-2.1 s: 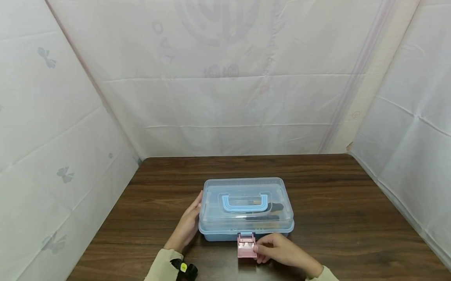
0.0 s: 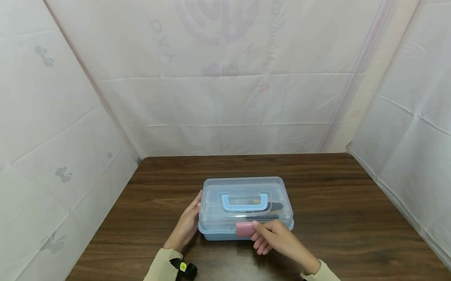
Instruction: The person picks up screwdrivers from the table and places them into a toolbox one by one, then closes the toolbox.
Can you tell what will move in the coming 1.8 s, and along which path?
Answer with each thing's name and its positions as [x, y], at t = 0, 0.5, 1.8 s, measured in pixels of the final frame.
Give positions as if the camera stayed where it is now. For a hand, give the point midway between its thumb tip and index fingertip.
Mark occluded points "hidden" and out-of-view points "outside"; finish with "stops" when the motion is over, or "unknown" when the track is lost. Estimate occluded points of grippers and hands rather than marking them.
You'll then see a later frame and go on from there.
right hand: [248, 235] [248, 239] [242, 249]

